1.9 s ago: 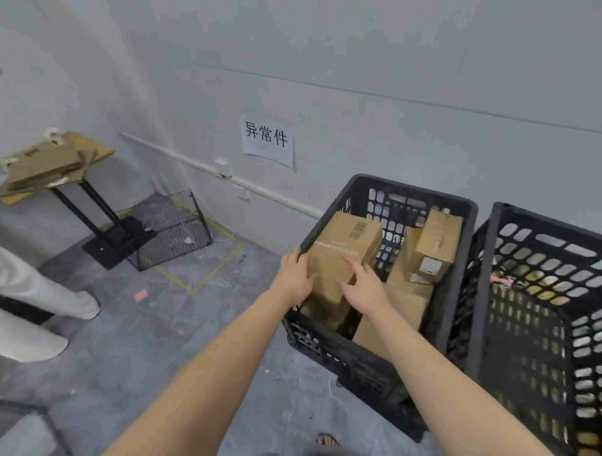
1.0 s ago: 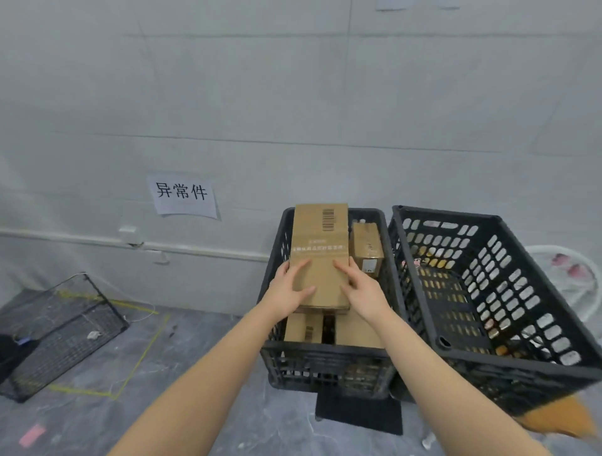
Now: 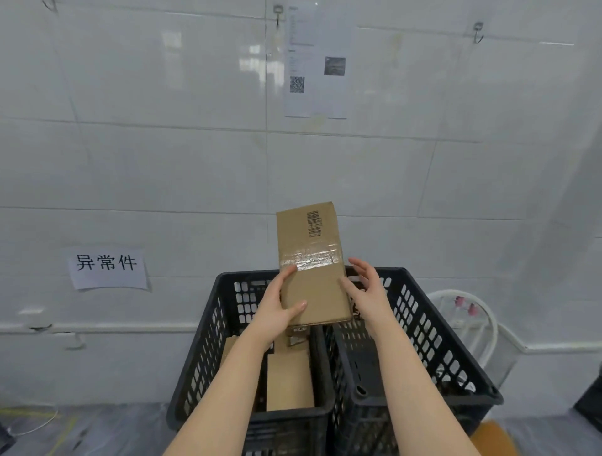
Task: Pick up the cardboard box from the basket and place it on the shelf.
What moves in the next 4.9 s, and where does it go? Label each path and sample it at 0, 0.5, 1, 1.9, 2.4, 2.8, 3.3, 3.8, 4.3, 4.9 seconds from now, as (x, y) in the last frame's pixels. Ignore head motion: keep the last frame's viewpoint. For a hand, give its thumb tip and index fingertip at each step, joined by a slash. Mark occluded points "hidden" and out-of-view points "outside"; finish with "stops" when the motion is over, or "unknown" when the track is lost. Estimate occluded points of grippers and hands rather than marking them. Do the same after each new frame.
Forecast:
tall cardboard box with scribbled label: (313, 264) (334, 251) (357, 250) (359, 250) (364, 247) (362, 252) (391, 266) (573, 292) outside outside
left hand: (307, 302)/(296, 264) (317, 280)/(319, 258) (362, 279)/(332, 260) (339, 282)/(319, 249) (363, 291)/(333, 250) (349, 295)/(350, 255) (381, 299)/(371, 265) (544, 334)/(547, 290) outside outside
right hand: (339, 276)/(347, 258) (357, 275)/(362, 259) (381, 277)/(379, 261) (391, 289)/(388, 269) (386, 293)/(390, 272) (382, 294)/(382, 271) (413, 317)/(414, 291) (598, 355)/outside outside outside

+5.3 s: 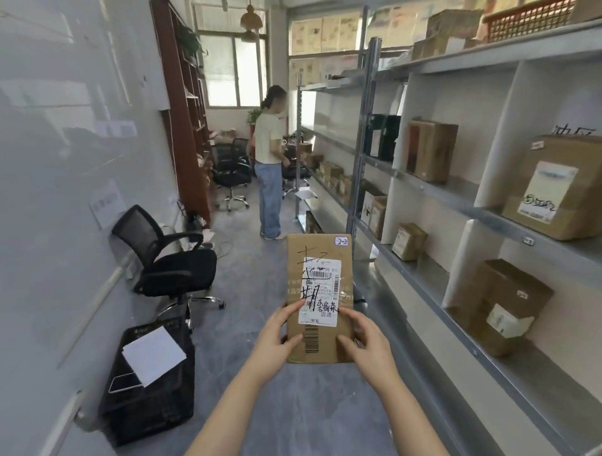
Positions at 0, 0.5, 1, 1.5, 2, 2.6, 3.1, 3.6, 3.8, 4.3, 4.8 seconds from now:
tall cardboard box with scribbled label: (320, 298) (326, 235) (333, 220) (360, 228) (408, 238) (427, 242) (433, 244) stops
left hand: (300, 336)/(305, 301) (313, 265)/(318, 242) (321, 242)/(330, 226) (346, 249)/(361, 232) (395, 254)/(405, 245) (410, 257)/(417, 247) (413, 260)/(420, 253) (407, 266)/(421, 256) (402, 266)/(416, 257) (386, 256)/(406, 253) (461, 360)/(506, 368)
right hand: (340, 337)/(337, 308) (336, 268)/(338, 248) (334, 248)/(340, 233) (359, 256)/(365, 244) (405, 259)/(412, 252) (421, 272)/(428, 259) (424, 272)/(428, 265) (419, 274)/(431, 266) (417, 278)/(430, 271) (398, 268)/(417, 262) (482, 393)/(528, 412)

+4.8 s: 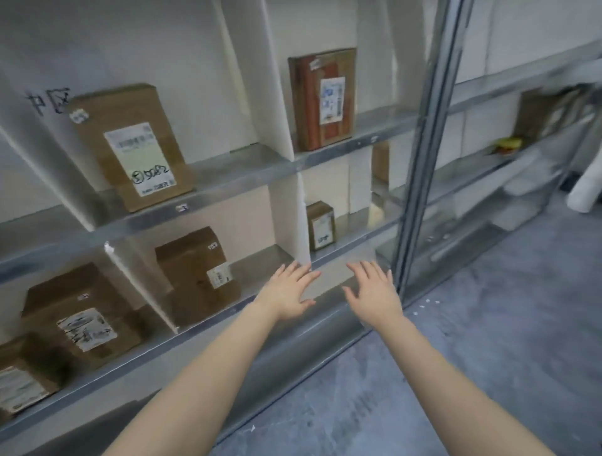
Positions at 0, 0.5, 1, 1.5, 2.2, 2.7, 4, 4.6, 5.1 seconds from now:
left hand: (316, 296)/(319, 265) (484, 236)/(495, 213) (599, 214)/outside outside outside outside outside outside outside
right hand: (345, 285)/(349, 261) (518, 236)/(533, 219) outside outside outside outside outside outside outside

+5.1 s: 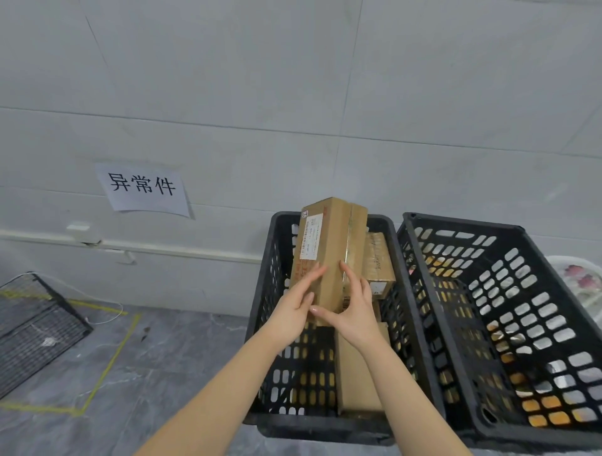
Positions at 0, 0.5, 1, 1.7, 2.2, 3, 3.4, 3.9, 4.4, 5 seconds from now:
cardboard box with red lettering: (328, 259) (332, 260) (335, 272) (441, 265) outside hidden hidden hidden hidden hidden
left hand: (315, 293)/(328, 265) (314, 303)/(305, 270) (322, 292)/(308, 267) (413, 300)/(410, 253) outside outside unknown
right hand: (309, 307)/(341, 260) (336, 303)/(356, 260) (339, 304)/(363, 270) (468, 304)/(508, 278) outside unknown

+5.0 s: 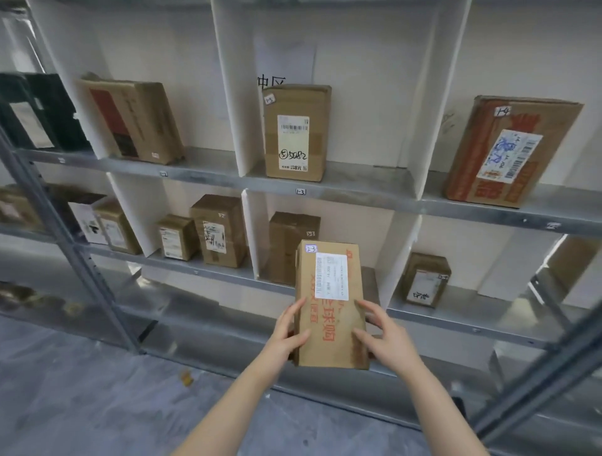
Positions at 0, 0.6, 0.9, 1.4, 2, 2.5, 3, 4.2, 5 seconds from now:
cardboard box with red lettering: (331, 304) (350, 281) (351, 269) (351, 255) (351, 253) (351, 253) (351, 253) hidden hidden
left hand: (314, 328)/(308, 297) (330, 312)/(340, 284) (333, 293)/(344, 275) (331, 278)/(341, 262) (328, 295)/(330, 272) (333, 303)/(329, 285) (419, 380)/(422, 352) unknown
right hand: (354, 329)/(355, 299) (373, 317)/(367, 287) (366, 301)/(367, 277) (359, 285)/(363, 267) (358, 296)/(360, 275) (369, 313)/(376, 295) (487, 415)/(515, 400) unknown

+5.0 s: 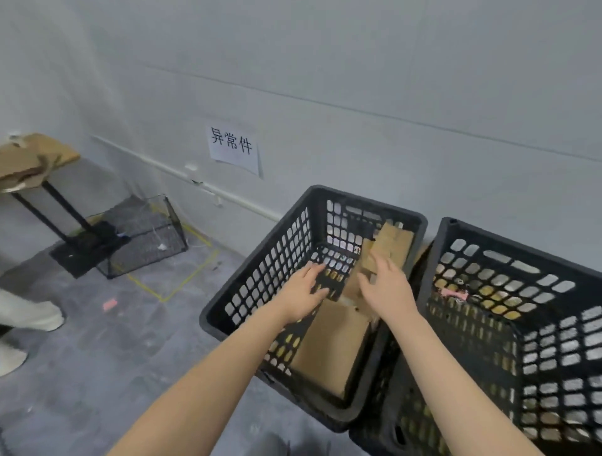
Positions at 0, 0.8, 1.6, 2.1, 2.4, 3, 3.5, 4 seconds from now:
small narrow cardboard box with white label: (390, 249) (384, 247) (362, 218) (367, 210) (362, 207) (372, 211) (431, 232) outside
left hand: (326, 286)/(322, 262) (344, 269)/(352, 250) (351, 232)/(356, 211) (356, 218)/(357, 203) (347, 219)/(353, 187) (352, 221)/(360, 191) (402, 239)/(424, 211) outside
right hand: (360, 272)/(372, 251) (361, 260)/(379, 244) (361, 234)/(372, 218) (349, 228)/(373, 213) (367, 226)/(386, 218) (369, 230)/(376, 212) (447, 259)/(463, 242) outside

